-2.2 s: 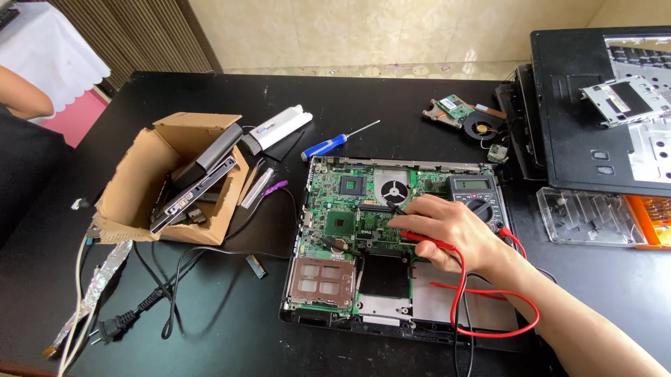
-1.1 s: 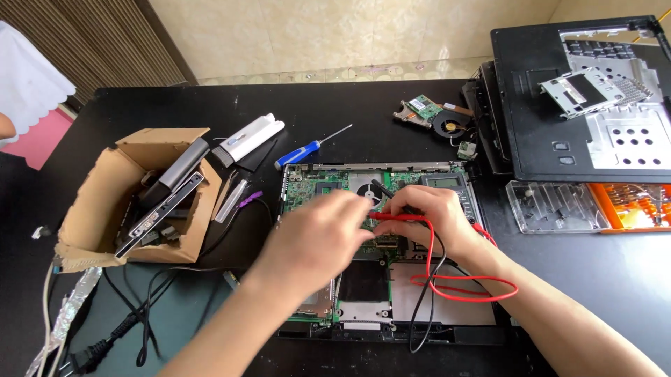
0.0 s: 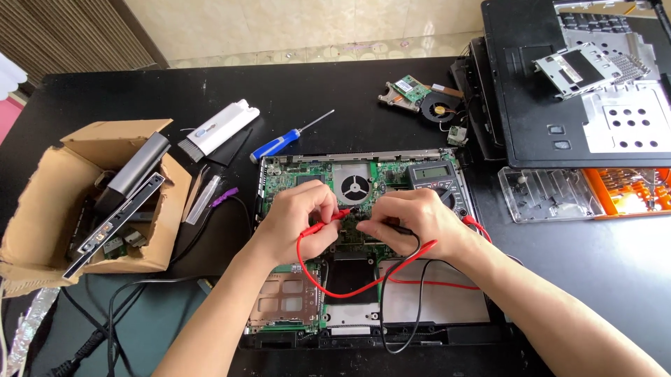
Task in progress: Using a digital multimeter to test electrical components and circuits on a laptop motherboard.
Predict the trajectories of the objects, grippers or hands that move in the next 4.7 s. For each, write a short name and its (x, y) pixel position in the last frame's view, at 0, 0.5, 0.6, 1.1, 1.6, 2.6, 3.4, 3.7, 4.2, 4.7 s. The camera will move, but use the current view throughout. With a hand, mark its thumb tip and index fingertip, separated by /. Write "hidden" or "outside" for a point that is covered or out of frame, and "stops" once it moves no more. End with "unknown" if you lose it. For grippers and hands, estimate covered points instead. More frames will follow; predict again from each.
red multimeter probe with lead: (327, 221) (329, 233) (330, 233) (330, 236) (327, 227) (323, 234) stops
black multimeter probe with lead: (391, 225) (385, 237) stops
left hand: (339, 220)/(322, 225) (340, 229)/(325, 234) (338, 230)/(326, 235) (339, 233)/(325, 239) (334, 224)/(337, 229) (329, 229)/(333, 235) stops

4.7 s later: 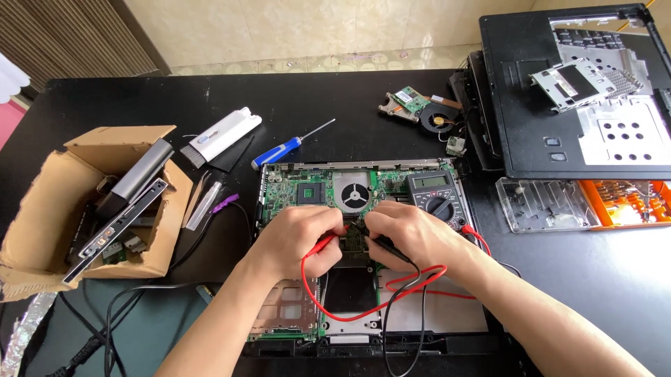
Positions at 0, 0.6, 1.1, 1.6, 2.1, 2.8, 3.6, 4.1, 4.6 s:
red multimeter probe with lead: (326, 240) (335, 221) (339, 230) (337, 230) (339, 227) stops
black multimeter probe with lead: (383, 242) (392, 229) stops
left hand: (331, 236)/(334, 242) (341, 220)/(353, 211) (350, 231)/(362, 220) (350, 230)/(362, 221) (350, 227)/(362, 218) (352, 228)/(366, 217) stops
right hand: (365, 234)/(384, 243) (385, 217)/(394, 225) (382, 220)/(391, 228) stops

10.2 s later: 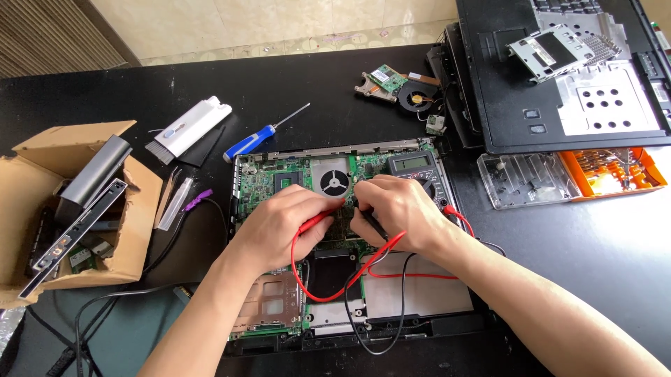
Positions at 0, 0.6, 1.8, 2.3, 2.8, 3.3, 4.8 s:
red multimeter probe with lead: (317, 219) (268, 198) (284, 214) stops
black multimeter probe with lead: (370, 220) (347, 211) (323, 212) stops
left hand: (334, 217)/(342, 207) (282, 197)/(289, 184) (291, 210)/(295, 200) stops
right hand: (361, 203)/(373, 215) (331, 202)/(340, 208) (313, 206)/(320, 209) stops

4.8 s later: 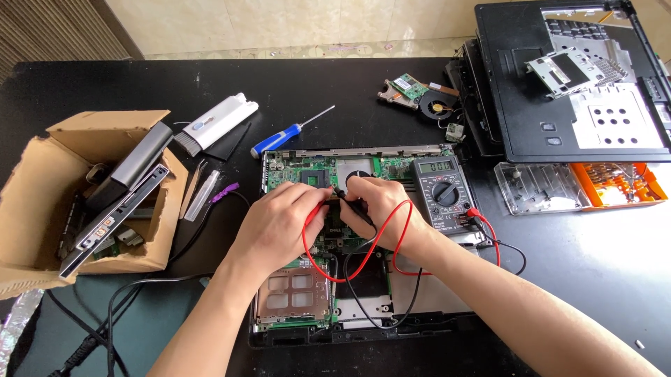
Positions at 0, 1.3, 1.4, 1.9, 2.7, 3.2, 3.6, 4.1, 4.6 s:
red multimeter probe with lead: (316, 212) (316, 212) (316, 212) (317, 210) (315, 206) (318, 207) (287, 185) (263, 176) (258, 181)
black multimeter probe with lead: (355, 208) (356, 207) (356, 208) (357, 206) (356, 207) (356, 207) (356, 203) (311, 198) (310, 192)
left hand: (326, 207)/(327, 199) (326, 206)/(327, 198) (326, 206)/(328, 198) (326, 207)/(327, 199) (326, 202)/(326, 195) (325, 205)/(326, 197) (300, 180)/(304, 176) (272, 169)/(277, 160) (266, 180)/(277, 171)
right hand: (345, 201)/(353, 205) (346, 200)/(354, 205) (347, 199)/(355, 205) (348, 201)/(354, 205) (345, 201)/(354, 206) (347, 200)/(355, 207) (346, 195)/(352, 199) (302, 194)/(308, 197) (302, 190)/(306, 193)

